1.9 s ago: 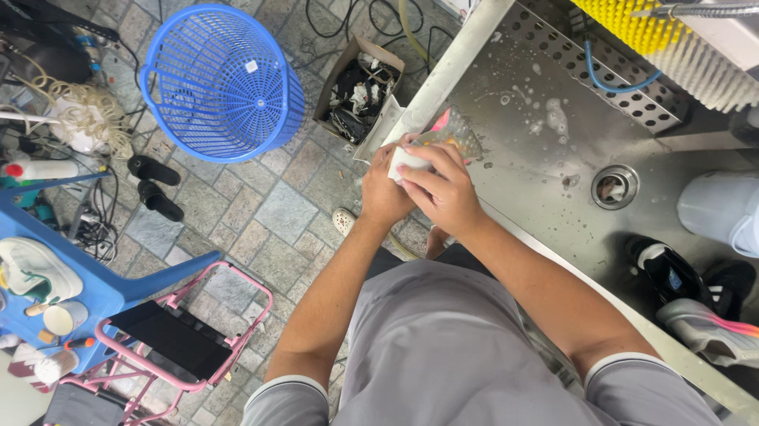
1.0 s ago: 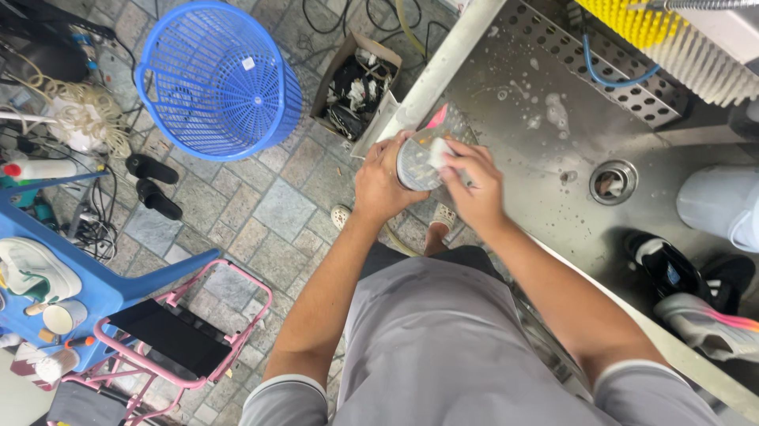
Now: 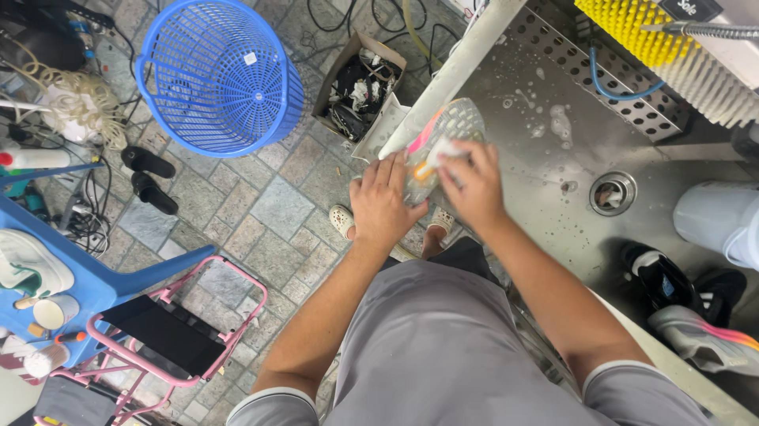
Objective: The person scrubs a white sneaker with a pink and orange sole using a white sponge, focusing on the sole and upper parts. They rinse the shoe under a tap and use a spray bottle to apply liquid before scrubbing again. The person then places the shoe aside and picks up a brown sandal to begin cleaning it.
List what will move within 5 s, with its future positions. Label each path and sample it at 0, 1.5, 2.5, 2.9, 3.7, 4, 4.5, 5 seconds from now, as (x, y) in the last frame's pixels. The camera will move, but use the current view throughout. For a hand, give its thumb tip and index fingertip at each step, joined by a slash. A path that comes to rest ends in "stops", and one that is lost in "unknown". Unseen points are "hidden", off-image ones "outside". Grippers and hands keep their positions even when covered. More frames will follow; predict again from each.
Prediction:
white sneaker with pink and orange sole: (434, 147) (441, 152) (441, 160) (493, 169) (455, 177) (459, 183) (446, 156) (447, 157)
white sponge: (446, 150) (470, 95) (520, 94) (594, 89) (503, 132) (497, 123) (545, 120) (529, 116)
left hand: (421, 202)/(402, 150) (422, 201)/(407, 150) (404, 193)/(418, 156) (461, 196)/(467, 167) (429, 203)/(399, 156) (430, 257)/(449, 212) (400, 185)/(390, 168) (413, 185)/(389, 169)
right hand: (438, 172)/(437, 158) (472, 102)/(473, 97) (532, 100)/(534, 91) (592, 100)/(602, 87) (506, 144)/(506, 135) (502, 133)/(502, 123) (538, 132)/(550, 117) (519, 134)/(526, 116)

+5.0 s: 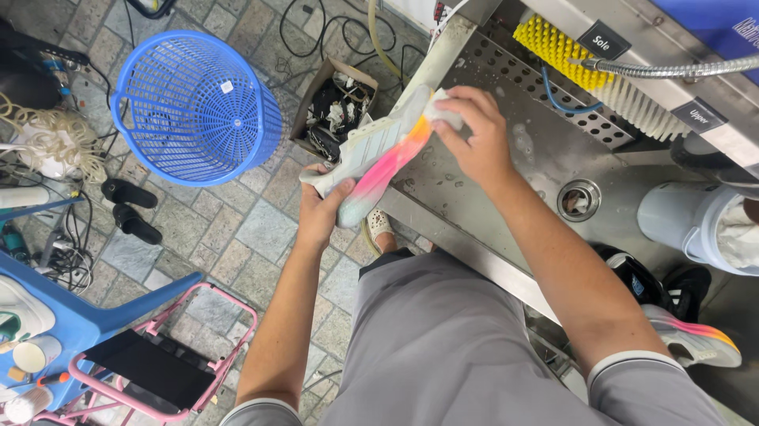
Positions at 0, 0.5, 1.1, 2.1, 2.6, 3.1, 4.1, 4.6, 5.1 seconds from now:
white sneaker with pink and orange sole: (381, 154) (387, 140) (382, 129) (416, 91) (410, 84) (401, 144) (395, 140) (390, 163) (378, 158)
white sponge: (441, 109) (439, 107) (431, 104) (463, 114) (494, 136) (467, 101) (406, 168) (436, 101) (402, 156)
left hand: (349, 181)/(327, 168) (357, 162)/(342, 157) (352, 148)/(341, 147) (434, 96)/(419, 121) (505, 67)/(473, 94) (437, 95)/(425, 105) (400, 78)/(389, 85) (407, 90)/(398, 110) (392, 92)/(400, 109)
right hand: (436, 126)/(438, 108) (433, 123)/(434, 105) (424, 126)/(420, 108) (462, 130)/(466, 112) (486, 154)/(496, 135) (462, 115)/(467, 98) (403, 191)/(397, 171) (433, 127)/(430, 108) (403, 173)/(398, 158)

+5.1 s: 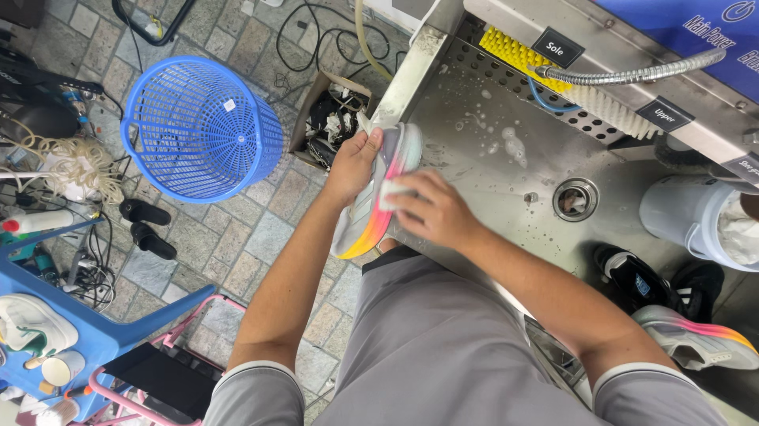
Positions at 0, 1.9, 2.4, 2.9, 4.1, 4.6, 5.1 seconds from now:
white sneaker with pink and orange sole: (374, 195) (494, 156) (499, 181) (495, 163) (457, 144) (525, 187) (662, 232)
left hand: (378, 132)/(389, 145) (479, 201)/(491, 173) (502, 190)/(507, 179) (476, 240)/(473, 217) (409, 182)/(413, 145) (499, 196)/(493, 151) (647, 246)/(640, 173)

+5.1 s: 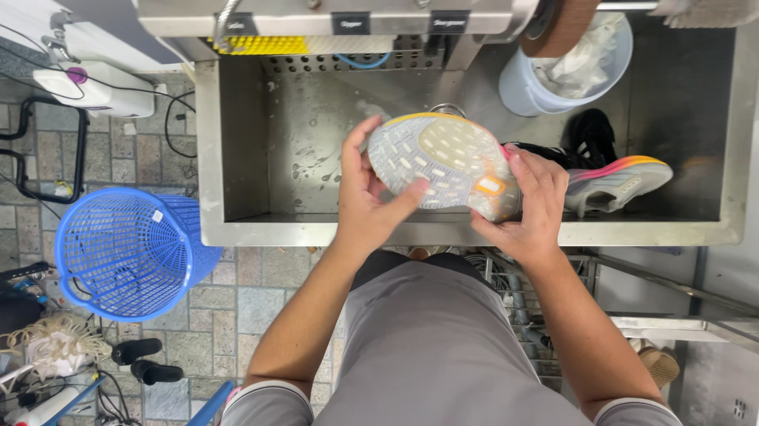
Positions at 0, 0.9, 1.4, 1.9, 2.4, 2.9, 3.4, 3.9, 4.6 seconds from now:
white sneaker with pink and orange sole: (444, 163) (316, 183) (213, 279) (186, 358) (254, 258) (269, 227) (263, 236) stops
blue spray gun with white bottle: hidden hidden hidden hidden (380, 241) (399, 231) (385, 238) (379, 244) (371, 234)
left hand: (422, 184)/(388, 127) (338, 194)/(321, 177) (225, 295)/(188, 272) (192, 368)/(157, 348) (260, 267)/(236, 227) (277, 250)/(248, 209) (274, 259)/(244, 214) (264, 268)/(232, 243) (267, 272)/(236, 245)
right hand: (476, 206)/(511, 157) (389, 214)/(389, 150) unknown

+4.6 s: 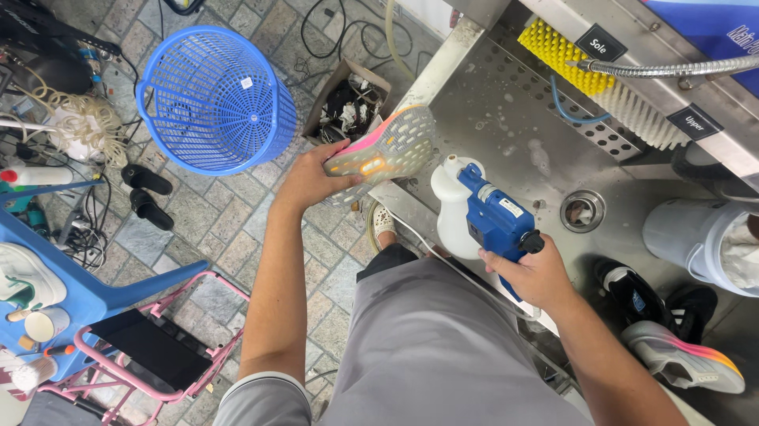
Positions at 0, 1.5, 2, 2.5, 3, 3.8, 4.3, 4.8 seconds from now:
white sneaker with pink and orange sole: (382, 151) (386, 152) (385, 151) (324, 157) (304, 119) (404, 126) (449, 156) (476, 165)
blue spray gun with white bottle: (484, 215) (482, 212) (470, 219) (449, 131) hidden hidden hidden hidden
left hand: (359, 184)/(345, 142) (362, 183)/(349, 141) (362, 182)/(349, 141) (300, 189)/(303, 167) (271, 172)/(271, 125) (353, 145)/(375, 111) (409, 190)/(423, 158) (454, 218)/(461, 174)
right hand: (484, 256)/(486, 249) (479, 252)/(483, 249) (475, 260)/(476, 254) (444, 186)/(444, 165) unknown

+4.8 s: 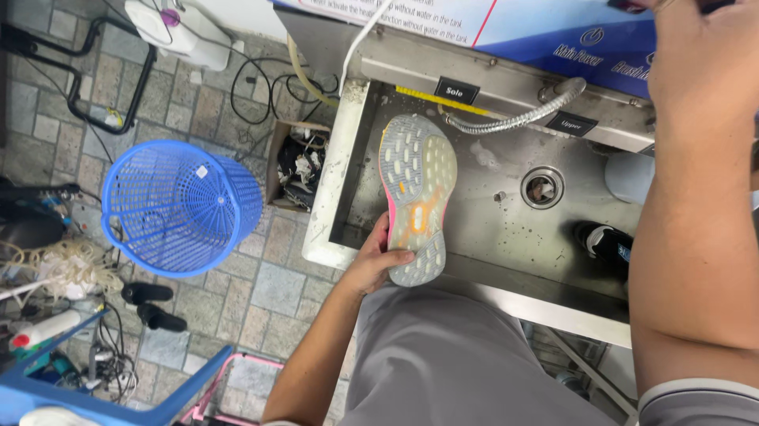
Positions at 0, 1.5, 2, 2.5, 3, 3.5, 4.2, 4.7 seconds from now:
white sneaker with pink and orange sole: (416, 199) (487, 138) (464, 151) (474, 158) (476, 151) (462, 120) (481, 135) (506, 162)
left hand: (412, 259)/(408, 209) (399, 70)/(423, 65) (467, 119)/(456, 107) (478, 135)/(465, 122) (410, 135)/(429, 133) (385, 57)/(422, 41) (395, 94)/(418, 81) (433, 141)/(431, 108)
right hand: (660, 19)/(653, 9) (480, 140)/(506, 124) (454, 160)/(482, 139) (474, 175)/(493, 169) (498, 168)/(529, 164) (484, 129)/(527, 120) (514, 158)/(549, 144) (555, 197)/(578, 176)

